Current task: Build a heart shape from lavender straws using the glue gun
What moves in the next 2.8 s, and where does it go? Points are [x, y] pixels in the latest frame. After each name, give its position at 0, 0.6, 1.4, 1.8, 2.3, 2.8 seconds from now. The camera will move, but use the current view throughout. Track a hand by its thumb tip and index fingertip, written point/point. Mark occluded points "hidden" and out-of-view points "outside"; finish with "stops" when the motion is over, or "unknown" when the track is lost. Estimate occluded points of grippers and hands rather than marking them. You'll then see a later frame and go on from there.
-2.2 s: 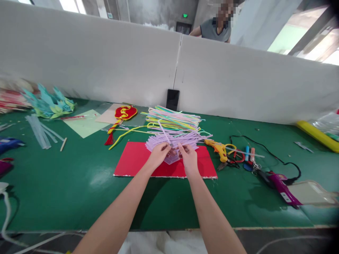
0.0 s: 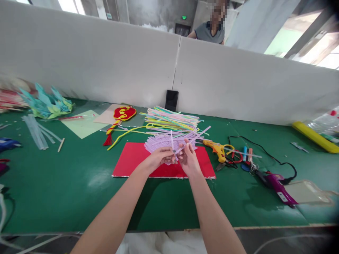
bent lavender straw: [175, 153] [180, 144] [172, 149] [173, 150] [169, 143] [177, 146]
left hand: [176, 152]/[174, 156] [176, 149]/[176, 143] [172, 145]/[169, 148] [175, 147]/[172, 149] [170, 146]/[173, 143] [174, 148]/[177, 142]
right hand: [186, 144]/[183, 142] [185, 143]/[185, 144] [180, 145]/[181, 145] [180, 144]/[182, 143] [176, 147]/[175, 141] [183, 143]/[179, 143]

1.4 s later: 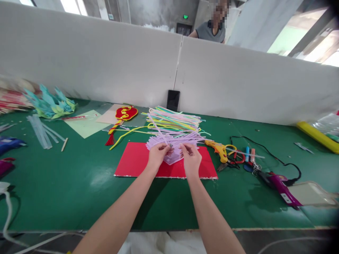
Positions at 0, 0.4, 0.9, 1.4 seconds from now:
left hand: [174, 145]/[170, 148] [177, 147]/[173, 149] [172, 146]/[175, 143] [175, 148]/[179, 143]
right hand: [182, 145]/[182, 145] [181, 144]/[184, 143] [177, 147]/[176, 141] [184, 144]/[181, 143]

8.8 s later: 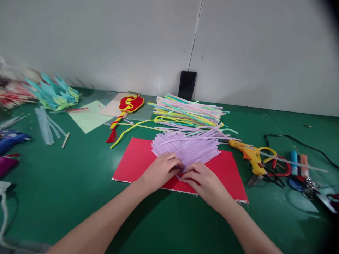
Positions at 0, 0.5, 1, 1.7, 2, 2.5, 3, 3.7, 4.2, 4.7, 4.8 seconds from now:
bent lavender straw: [179, 178] [180, 177] [179, 175] [180, 177] [180, 176] [184, 173] [184, 174] [183, 170] stops
right hand: [185, 178]/[181, 180] [185, 175]/[181, 177] [185, 174]/[182, 176] [183, 177]/[181, 178] [184, 176]/[182, 178] [188, 174]/[186, 176] [187, 175]/[186, 177] [190, 170]/[186, 170] [191, 170]/[187, 169] [189, 173]/[185, 173] [189, 172]/[186, 172]

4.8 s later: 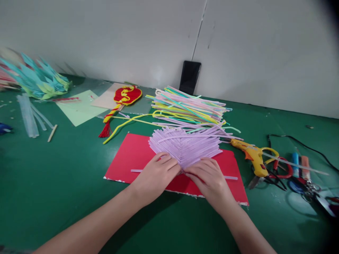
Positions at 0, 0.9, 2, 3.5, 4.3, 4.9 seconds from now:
bent lavender straw: [182, 171] [182, 171] [185, 186] [181, 176] stops
left hand: [175, 172]/[179, 173] [178, 172]/[180, 174] [183, 188]/[181, 192] [181, 176]/[183, 154] [181, 173]/[184, 156] [180, 172]/[180, 154]
right hand: [189, 172]/[185, 173] [189, 172]/[185, 172] [192, 184]/[185, 190] [190, 171]/[188, 172] [188, 172]/[184, 170] [187, 172]/[184, 171]

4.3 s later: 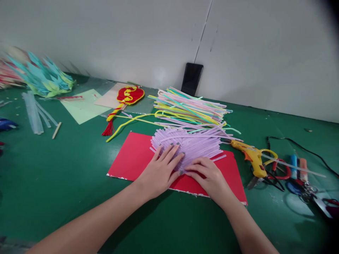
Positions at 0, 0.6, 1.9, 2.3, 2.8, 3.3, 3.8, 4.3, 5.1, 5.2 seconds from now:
left hand: [181, 171]/[185, 155] [181, 171]/[181, 153] [181, 172]/[182, 153] [182, 172]/[182, 153] [182, 172]/[182, 153] [178, 169]/[180, 152] [177, 168]/[179, 151] unknown
right hand: [189, 171]/[185, 169] [188, 171]/[185, 170] [194, 168]/[189, 167] [194, 169]/[189, 167] [192, 168]/[187, 169] [187, 170]/[184, 169] [189, 165]/[189, 151] [187, 168]/[186, 151] [193, 166]/[193, 149] [217, 158]/[215, 150]

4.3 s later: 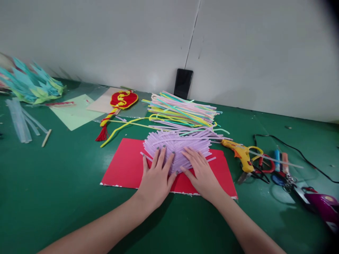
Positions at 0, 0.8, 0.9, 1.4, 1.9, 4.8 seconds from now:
yellow glue gun: [241, 152] [241, 152] [241, 152] [240, 151] [242, 150] [198, 162]
right hand: [182, 168]/[181, 152] [187, 166]/[187, 150] [210, 157]/[208, 149] [243, 154]/[246, 159] [244, 155]/[245, 159] [197, 172]/[199, 169]

